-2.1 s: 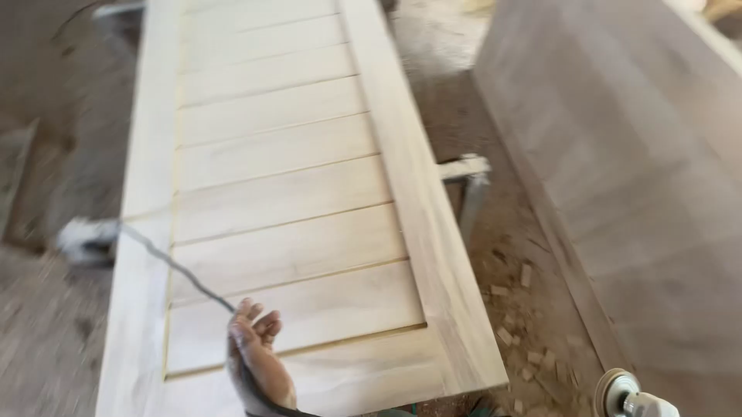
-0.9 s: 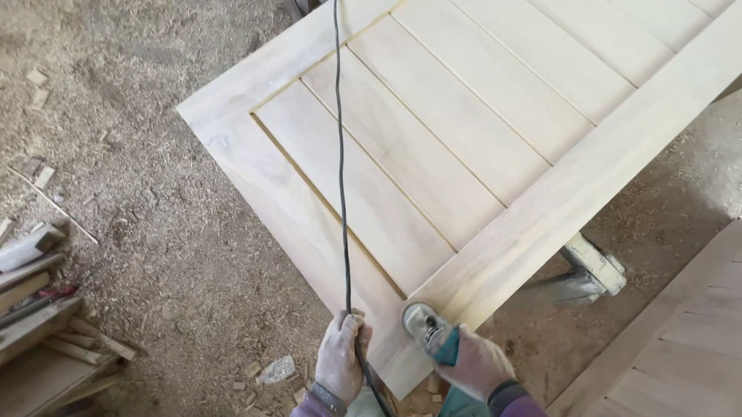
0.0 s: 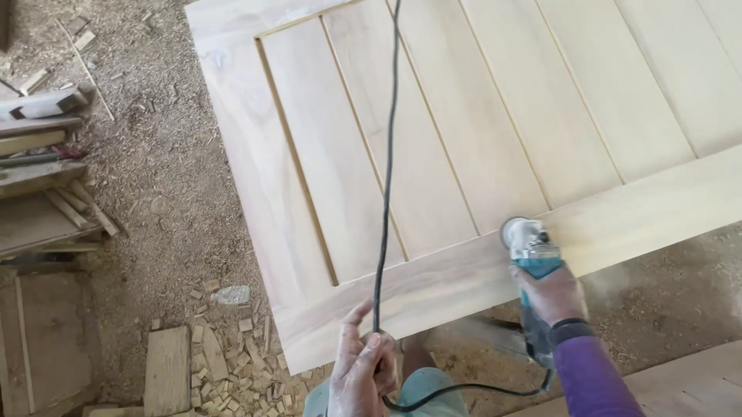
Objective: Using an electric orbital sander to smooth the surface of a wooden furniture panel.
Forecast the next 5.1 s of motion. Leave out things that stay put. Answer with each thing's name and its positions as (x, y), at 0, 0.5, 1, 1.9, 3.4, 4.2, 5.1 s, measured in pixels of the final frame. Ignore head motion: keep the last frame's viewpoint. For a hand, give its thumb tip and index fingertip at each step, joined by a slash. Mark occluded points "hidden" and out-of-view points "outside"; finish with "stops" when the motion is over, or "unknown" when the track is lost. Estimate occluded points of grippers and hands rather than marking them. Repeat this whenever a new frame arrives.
teal electric sander: (538, 266) (480, 296) (462, 328) (496, 355) (589, 388) (664, 349) (484, 330)
black power cord: (381, 255) (450, 229) (514, 240) (500, 241) (512, 292) (483, 265) (359, 212)
left hand: (376, 338)/(373, 310) (455, 378)/(461, 364) (499, 409)/(502, 389) (503, 409)/(506, 383) (507, 411)/(497, 412) (480, 402)/(476, 407) (369, 390)/(365, 377)
right hand: (515, 271)/(534, 269) (459, 303)/(488, 296) (447, 335)/(470, 322) (458, 377)/(481, 363) (559, 389)/(594, 389) (640, 344)/(662, 343) (481, 356)/(499, 335)

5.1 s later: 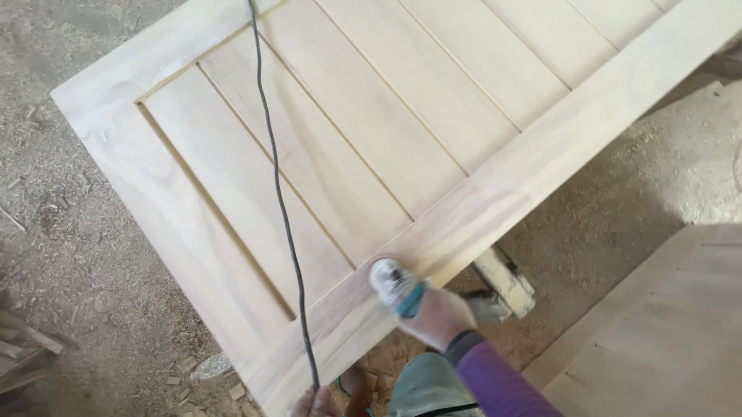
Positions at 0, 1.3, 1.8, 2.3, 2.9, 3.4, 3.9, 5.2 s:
teal electric sander: (405, 295) (480, 204) (405, 258) (348, 329) (474, 243) (531, 187) (435, 254) (582, 190)
black power cord: (285, 220) (300, 255) (272, 245) (229, 239) (325, 249) (334, 254) (317, 261) (366, 235)
left hand: (326, 382)/(321, 372) (363, 378)/(355, 369) (329, 393)/(325, 372) (292, 397)/(281, 403) (370, 351)/(375, 341) (381, 346)/(378, 330) (364, 341)/(349, 345) (422, 323)/(412, 313)
right hand: (404, 318)/(419, 297) (465, 217)/(477, 207) (397, 276)/(418, 259) (360, 348)/(372, 316) (468, 261)/(486, 240) (509, 194)/(534, 194) (430, 273)/(449, 261) (560, 202)/(580, 193)

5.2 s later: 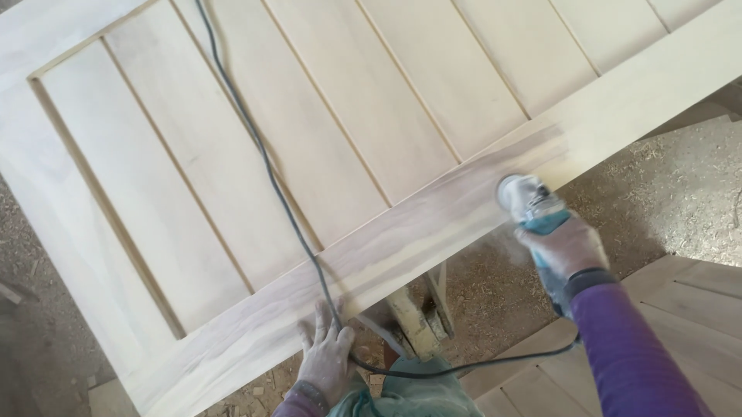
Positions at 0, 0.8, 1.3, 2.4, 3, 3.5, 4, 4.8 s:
teal electric sander: (544, 221) (492, 257) (399, 293) (595, 207) (702, 137) (615, 149) (522, 169) (423, 237)
black power cord: (308, 251) (307, 242) (278, 257) (336, 177) (373, 173) (372, 142) (325, 162) (245, 169)
left hand: (358, 352)/(350, 340) (353, 338)/(344, 332) (310, 333)/(307, 321) (431, 281)/(420, 260) (461, 260)/(453, 228) (482, 250)/(475, 220) (439, 280)/(426, 263) (350, 302)/(334, 287)
right hand: (518, 233)/(543, 223) (476, 270)/(502, 262) (393, 309)/(419, 292) (575, 220)/(590, 209) (672, 137)/(688, 139) (593, 156)/(607, 156) (504, 180)/(519, 173) (427, 254)/(443, 228)

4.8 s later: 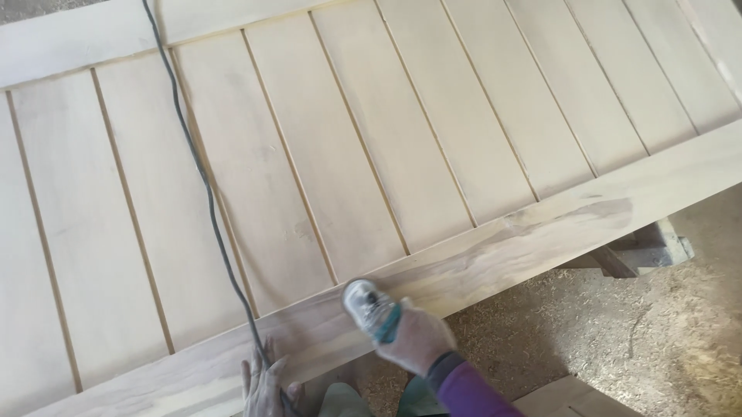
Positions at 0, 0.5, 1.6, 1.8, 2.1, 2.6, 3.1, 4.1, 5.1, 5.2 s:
teal electric sander: (380, 319) (499, 289) (576, 222) (547, 243) (469, 284) (388, 360) (510, 311) (564, 324) (462, 334) (428, 340)
black power cord: (217, 232) (310, 209) (316, 190) (315, 202) (288, 216) (268, 221) (293, 254) (313, 257) (313, 221) (309, 223)
left hand: (295, 380)/(285, 359) (406, 324)/(397, 312) (453, 351)/(428, 339) (430, 369)/(419, 355) (376, 404)/(364, 392) (349, 404)/(337, 378) (389, 384)/(379, 361) (392, 383)/(385, 362) (355, 360)/(346, 342) (347, 361)/(337, 341)
right hand: (380, 338)/(402, 311) (495, 310)/(518, 289) (555, 224)/(570, 228) (527, 254)/(542, 250) (453, 299)/(470, 289) (392, 391)/(414, 357) (497, 335)/(523, 320) (542, 323)/(555, 320) (449, 352)/(472, 343) (424, 362)/(446, 347)

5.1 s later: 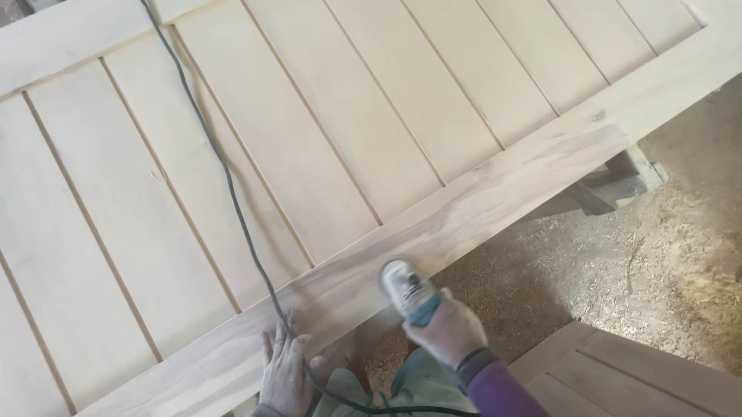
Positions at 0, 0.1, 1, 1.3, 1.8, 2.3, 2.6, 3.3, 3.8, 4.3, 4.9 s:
teal electric sander: (417, 302) (387, 317) (572, 200) (628, 142) (534, 224) (452, 278) (320, 342) (405, 268) (468, 222) (574, 151) (531, 156)
black power cord: (246, 234) (243, 237) (338, 212) (333, 218) (342, 220) (295, 255) (228, 297) (254, 247) (314, 191) (343, 186) (314, 144)
left hand: (321, 356)/(310, 340) (314, 358)/(302, 342) (424, 292)/(406, 276) (425, 291)/(406, 279) (417, 291)/(401, 278) (352, 342)/(337, 323) (277, 390)/(271, 365) (366, 366)/(341, 360) (446, 265)/(425, 258) (459, 280)/(441, 244) (456, 271)/(435, 239)
right hand: (407, 323)/(430, 308) (386, 339)/(406, 319) (552, 211)/(562, 204) (603, 143)/(618, 137) (517, 231)/(526, 223) (441, 298)/(466, 280) (328, 360)/(343, 330) (400, 293)/(418, 269) (467, 245)/(478, 225) (561, 169)/(567, 159) (521, 169)/(523, 160)

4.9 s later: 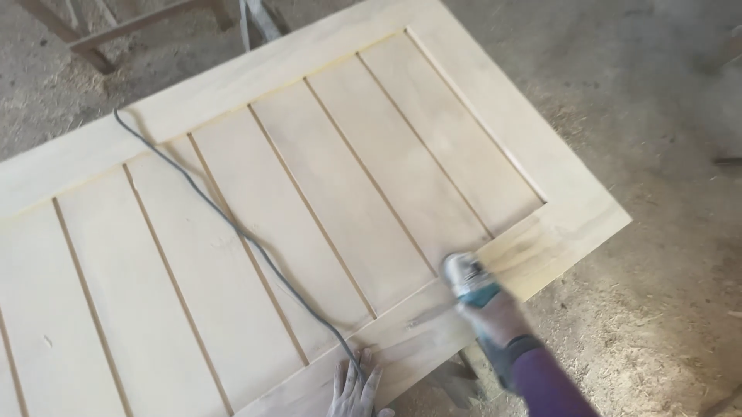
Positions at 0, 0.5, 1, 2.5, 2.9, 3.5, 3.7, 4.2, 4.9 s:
teal electric sander: (477, 293) (426, 321) (475, 275) (448, 274) (492, 241) (533, 216) (554, 207) (455, 260) (450, 310)
black power cord: (262, 253) (221, 263) (240, 270) (261, 251) (283, 267) (299, 271) (302, 273) (265, 256) (234, 272)
left hand: (392, 407)/(376, 364) (368, 388)/(351, 358) (382, 363)/(366, 348) (394, 354)/(375, 343) (402, 350)/(382, 341) (408, 348)/(387, 337) (407, 345)/(386, 334) (386, 360)/(370, 346) (363, 393)/(344, 374)
right hand: (462, 309)/(471, 294) (432, 343)/(444, 322) (482, 297)/(493, 277) (461, 293)/(467, 275) (498, 263)/(508, 245) (529, 237)/(537, 227) (538, 219)/(552, 219) (452, 280)/(462, 266) (455, 330)/(465, 313)

